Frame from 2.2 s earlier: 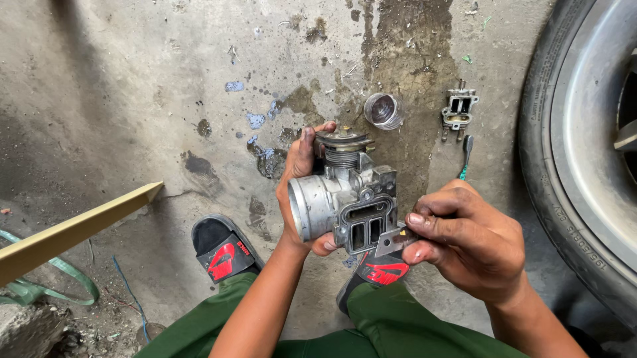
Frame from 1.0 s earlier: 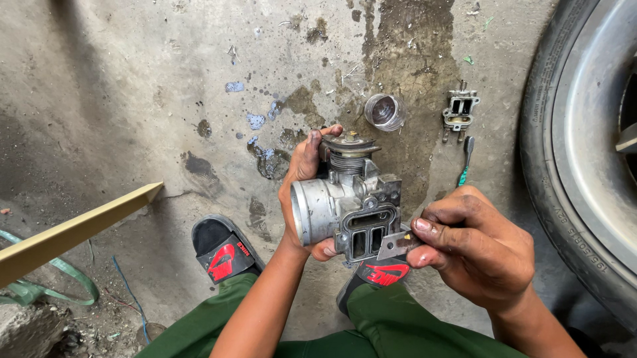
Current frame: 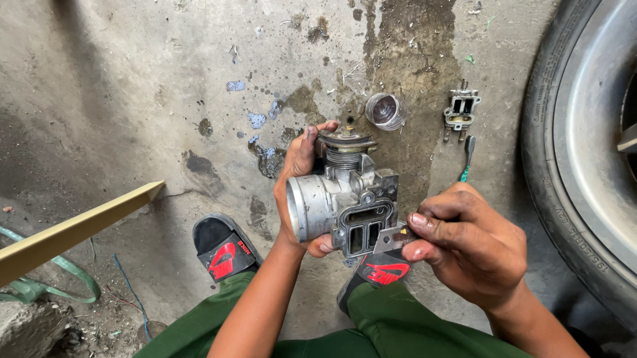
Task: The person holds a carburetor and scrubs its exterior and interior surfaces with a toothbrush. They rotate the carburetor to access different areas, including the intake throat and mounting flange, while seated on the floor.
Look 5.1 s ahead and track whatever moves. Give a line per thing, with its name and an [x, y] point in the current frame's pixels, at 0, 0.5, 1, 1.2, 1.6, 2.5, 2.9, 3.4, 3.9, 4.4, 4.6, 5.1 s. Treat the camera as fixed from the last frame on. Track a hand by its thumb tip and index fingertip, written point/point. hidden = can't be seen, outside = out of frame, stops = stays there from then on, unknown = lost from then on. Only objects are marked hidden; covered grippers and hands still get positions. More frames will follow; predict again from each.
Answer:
silver metal carburetor: [344, 201] [354, 199] [357, 201] [358, 200] [357, 204] [356, 200] [355, 201] [354, 200] [347, 197] [301, 173] [282, 164] [293, 164]
flat metal cutter blade: [398, 237] [414, 223] [409, 225] [409, 224] [409, 225] [406, 230] [407, 232] [406, 225] [397, 232] [403, 186] [405, 175] [421, 152]
left hand: [336, 232]/[312, 126] [343, 240]/[325, 133] [349, 184]/[331, 135] [350, 209]/[332, 135] [346, 185]/[332, 136] [347, 211]/[331, 132] [349, 204]/[330, 132] [349, 205]/[328, 127] [343, 174]/[325, 132] [287, 187]/[284, 99] [271, 178]/[265, 95] [280, 188]/[270, 105]
right hand: [396, 251]/[414, 217] [425, 222]/[434, 212] [422, 219]/[432, 215] [422, 214]/[432, 212] [425, 216]/[433, 215] [419, 222]/[430, 221] [418, 225]/[426, 224] [421, 217]/[431, 216] [411, 227]/[420, 221] [408, 210]/[407, 208] [406, 181]/[410, 174] [457, 182]/[474, 178]

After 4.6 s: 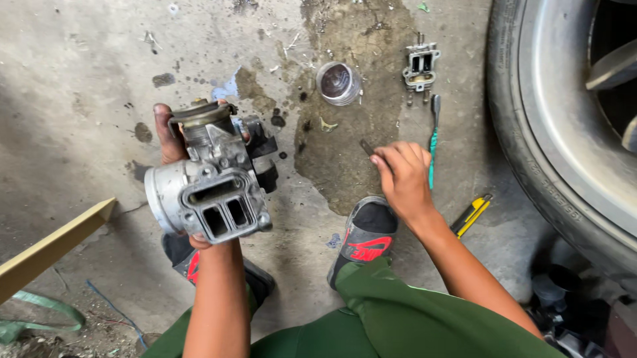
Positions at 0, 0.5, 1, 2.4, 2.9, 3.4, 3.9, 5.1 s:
silver metal carburetor: [211, 174] [230, 169] [220, 168] [236, 174] [258, 152] [257, 151] [259, 159] [262, 156]
flat metal cutter blade: [370, 150] [386, 120] stops
teal and grey toothbrush: [434, 139] [437, 137] [427, 139] [340, 108] [352, 166] [334, 162] [339, 169] [347, 170]
left hand: [193, 198]/[176, 94] [212, 203]/[191, 102] [207, 210]/[179, 105] [206, 212]/[218, 108] [254, 184]/[219, 102] [271, 174]/[209, 104] [261, 185]/[218, 106] [261, 184]/[225, 107]
right hand: [370, 157]/[373, 150] [425, 150]/[442, 142] [422, 147]/[435, 145] [372, 111]/[373, 99] [388, 172]/[378, 157] [344, 172]/[356, 183] [348, 173]/[364, 178] [345, 174]/[368, 176]

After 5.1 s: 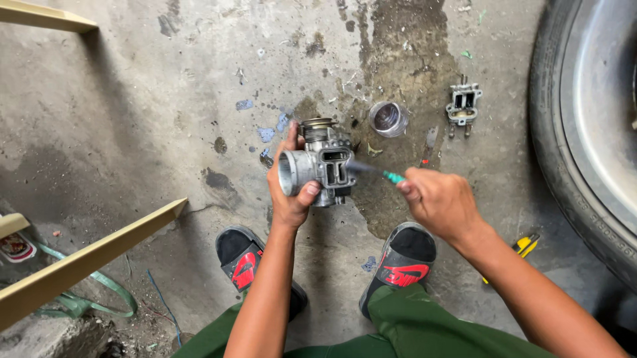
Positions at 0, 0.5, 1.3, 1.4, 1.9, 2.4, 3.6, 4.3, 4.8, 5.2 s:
silver metal carburetor: [320, 165] [318, 165] [328, 195] [328, 197] [324, 179] [356, 219] [408, 182] [400, 178] [402, 183] [377, 156]
teal and grey toothbrush: [393, 177] [395, 181] [461, 182] [459, 194] outside hidden hidden outside outside outside
left hand: [319, 185]/[294, 125] [319, 184]/[295, 124] [304, 224]/[314, 133] [307, 230]/[317, 133] [270, 214]/[323, 124] [271, 200]/[402, 162] [368, 189]/[393, 135] [353, 182]/[396, 132] [339, 175]/[393, 143] [321, 155]/[372, 127]
right hand: [389, 188]/[409, 193] [389, 191]/[408, 195] [498, 207]/[517, 176] [512, 217]/[528, 184] outside unknown

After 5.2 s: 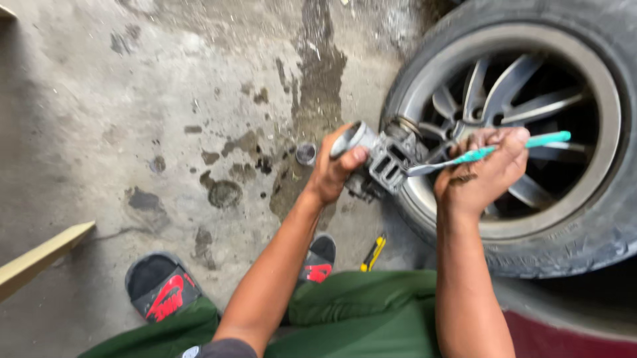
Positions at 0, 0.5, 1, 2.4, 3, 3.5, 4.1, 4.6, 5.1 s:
silver metal carburetor: [378, 159] [373, 152] [379, 156] [382, 161] [380, 163] [370, 155] [366, 156] [363, 163] [373, 170]
teal and grey toothbrush: [478, 154] [453, 158] [457, 156] [480, 153] [489, 151] [455, 162] [478, 157] [483, 156] [465, 166]
left hand: [363, 155]/[365, 149] [353, 150]/[361, 142] [356, 155]/[369, 140] [363, 161]/[376, 141] [364, 163]/[378, 140] [354, 173]/[351, 130] [347, 168]/[356, 135] [346, 176]/[359, 142] [346, 181]/[366, 147]
right hand: [519, 136]/[482, 150] [512, 131]/[482, 142] [516, 129]/[489, 138] [530, 141]/[498, 148] [543, 141]/[502, 149] [517, 152]/[483, 154] [549, 149]/[514, 147] [545, 142]/[510, 143] [541, 143]/[503, 146]

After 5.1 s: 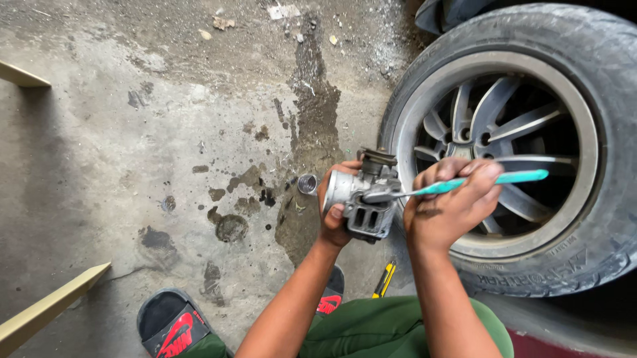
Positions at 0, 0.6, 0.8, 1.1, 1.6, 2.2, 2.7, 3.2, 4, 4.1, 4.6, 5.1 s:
silver metal carburetor: [363, 196] [343, 190] [319, 178] [318, 176] [384, 120] [320, 148] [253, 165] [250, 183] [261, 196] [259, 194] [249, 192] [248, 192]
teal and grey toothbrush: [448, 186] [531, 175] [497, 115] [454, 97] [426, 70] [374, 94] [352, 193] [326, 179] [348, 192] [332, 209] [285, 223] [277, 210]
left hand: [337, 208]/[357, 174] [313, 198]/[342, 160] [269, 178]/[324, 139] [277, 158]/[341, 134] [386, 100]/[377, 100] [336, 176]/[296, 114] [258, 177]/[241, 143] [250, 198]/[235, 164] [261, 214]/[248, 172] [260, 212]/[246, 172] [251, 205]/[235, 171] [249, 205]/[232, 170]
right hand: [513, 160]/[480, 164] [598, 159]/[555, 167] [532, 114]/[512, 122] [449, 94]/[447, 85] [463, 32]/[424, 35] [380, 99]/[359, 84] [362, 198]/[364, 188] [339, 192]/[336, 184] [355, 206]/[354, 196] [339, 219]/[337, 213] [288, 222]/[291, 243] [280, 213]/[279, 234]

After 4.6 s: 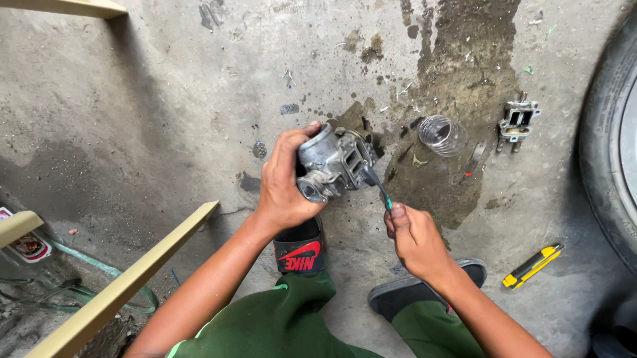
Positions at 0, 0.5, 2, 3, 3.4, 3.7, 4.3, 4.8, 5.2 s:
silver metal carburetor: [333, 164] [333, 162] [329, 159] [319, 154] [323, 179] [322, 180] [323, 166] [318, 154] [313, 146]
teal and grey toothbrush: [386, 201] [379, 176] [371, 182] [399, 171] [368, 197] [369, 198] [390, 189] [350, 184] [352, 190]
left hand: [337, 180]/[313, 134] [336, 177]/[311, 132] [326, 168]/[307, 129] [323, 173]/[303, 118] [317, 195]/[321, 141] [315, 199]/[322, 144] [318, 183]/[309, 136] [319, 166]/[291, 117] [316, 160]/[288, 113]
right hand: [390, 202]/[391, 227] [381, 184]/[379, 208] [371, 192]/[373, 207] [396, 179]/[395, 187] [377, 194]/[386, 192] [371, 200]/[374, 202] [385, 198]/[387, 208] [356, 199]/[356, 223] [355, 199]/[357, 215]

